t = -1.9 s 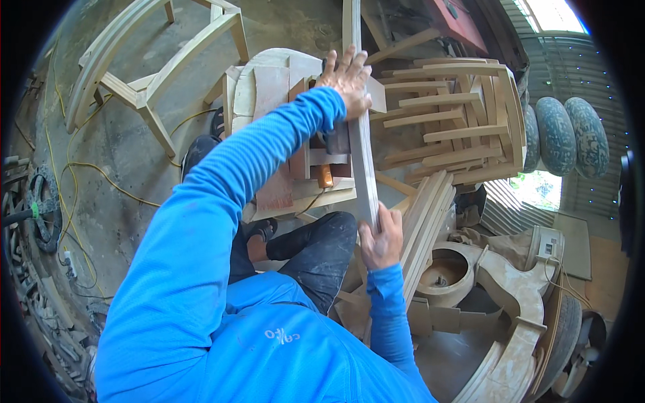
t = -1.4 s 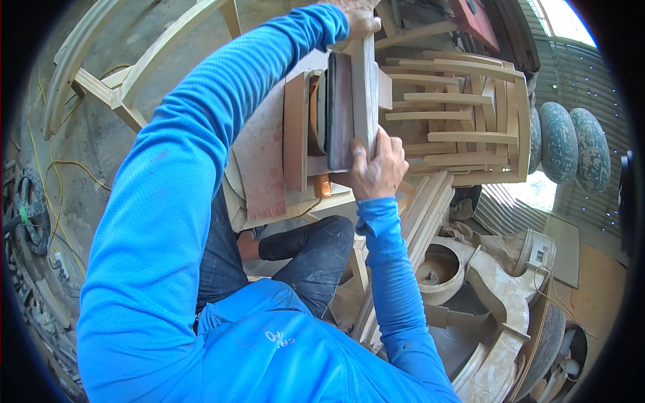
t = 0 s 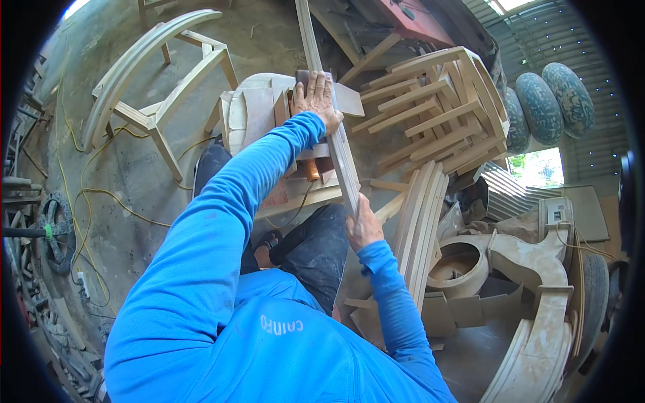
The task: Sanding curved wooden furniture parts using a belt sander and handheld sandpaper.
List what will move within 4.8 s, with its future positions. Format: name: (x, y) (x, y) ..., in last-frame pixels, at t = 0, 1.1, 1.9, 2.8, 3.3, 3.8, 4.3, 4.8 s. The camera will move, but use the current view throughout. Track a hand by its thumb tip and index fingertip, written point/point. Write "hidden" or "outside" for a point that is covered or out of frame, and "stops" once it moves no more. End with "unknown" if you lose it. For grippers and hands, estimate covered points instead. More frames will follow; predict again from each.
long curved wooden furniture rail: (324, 106) (370, 199) (319, 63) (384, 221) (336, 102) (301, 54) (382, 200) (390, 230)
left hand: (334, 107)/(325, 74) (352, 136)/(340, 104) (333, 70)/(322, 46) (383, 190)/(373, 159) (345, 99)/(333, 77) (319, 133)/(316, 95) (345, 163)/(364, 139) (365, 196)/(374, 171)
right hand: (350, 218)/(359, 196) (454, 372)/(461, 356) (342, 138)/(350, 119) (441, 388)/(451, 367) (404, 213)/(407, 178) (346, 113)/(348, 98) (468, 360)/(475, 333) (467, 331)/(475, 308)

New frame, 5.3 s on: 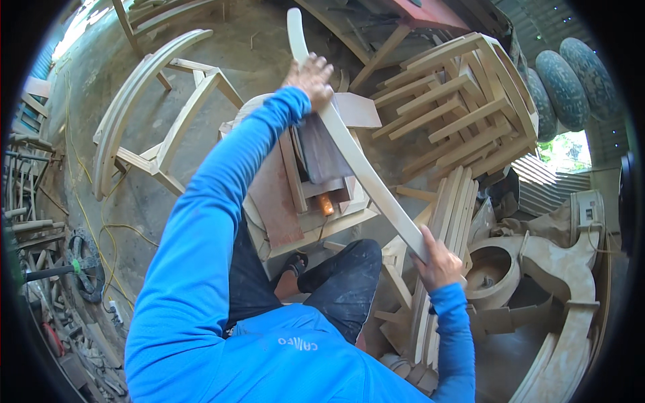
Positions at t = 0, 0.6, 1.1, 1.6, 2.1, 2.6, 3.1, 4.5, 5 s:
long curved wooden furniture rail: (345, 143) (322, 111) (337, 237) (347, 187) (307, 95) (356, 196) (390, 211) (407, 227) (384, 158)
left hand: (325, 86)/(324, 65) (309, 76)/(304, 60) (350, 238)/(344, 201) (356, 176)/(351, 142) (303, 71)/(300, 63) (364, 187)/(350, 163) (412, 249)/(399, 224) (403, 205)/(399, 174) (386, 149)/(371, 116)
right hand: (412, 256)/(422, 223) (391, 234)/(398, 201) (401, 349)/(405, 334) (390, 322)/(399, 300) (352, 179)/(357, 152) (391, 306)/(401, 288) (399, 354)/(414, 338) (404, 368)/(406, 365) (417, 286)/(422, 282)

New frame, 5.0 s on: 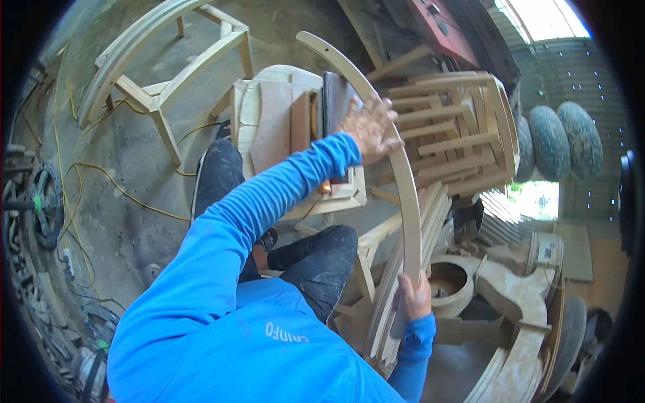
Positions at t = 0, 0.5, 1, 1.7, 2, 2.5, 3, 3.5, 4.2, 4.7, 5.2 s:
long curved wooden furniture rail: (397, 151) (344, 55) (383, 187) (360, 105) (351, 66) (393, 199) (414, 248) (412, 176) (381, 145) (428, 278) (407, 145)
left hand: (401, 145)/(393, 113) (372, 154)/(363, 122) (408, 192)/(404, 163) (369, 89)/(359, 75) (362, 142)/(373, 109) (395, 221)/(404, 211) (422, 273)/(434, 268) (402, 174)/(411, 161) (382, 126)/(367, 114) (439, 264)/(418, 243) (408, 134)/(396, 114)
right hand: (402, 272)/(406, 271) (360, 104)/(377, 105) (369, 311)/(383, 304) (393, 213)/(402, 200) (383, 130)/(388, 117) (450, 317)/(461, 306) (492, 362)/(496, 350) (516, 284)/(511, 286) (434, 235)/(446, 230) outside (441, 222)/(450, 221)

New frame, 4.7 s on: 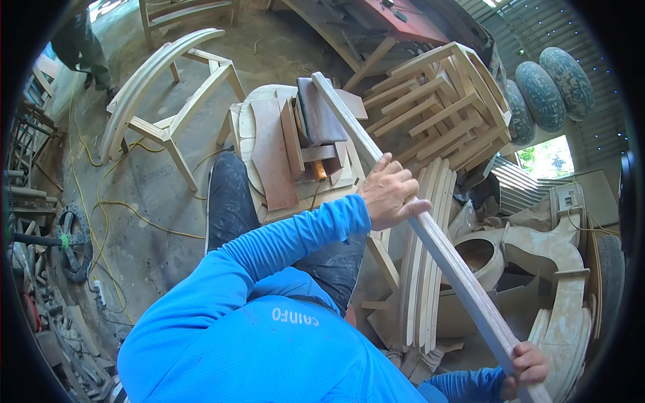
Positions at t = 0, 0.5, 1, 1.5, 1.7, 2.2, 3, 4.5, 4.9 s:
long curved wooden furniture rail: (418, 220) (362, 109) (333, 95) (392, 136) (425, 70) (393, 163) (370, 191) (362, 180) (384, 190)
left hand: (427, 206)/(406, 197) (366, 103)/(359, 95) (332, 132)/(342, 141) (412, 137)/(402, 135) (452, 70)/(432, 55) (395, 167)/(397, 162) (373, 205)/(383, 182) (363, 158)/(358, 132) (387, 175)/(379, 153)
right hand: (507, 384)/(535, 367) (400, 153)/(405, 147) (361, 156)/(369, 152) (413, 282)/(423, 270) (360, 284)/(361, 268) (446, 277)/(473, 268) (383, 314)/(392, 304) (386, 309)/(395, 295) (400, 337)/(413, 326)

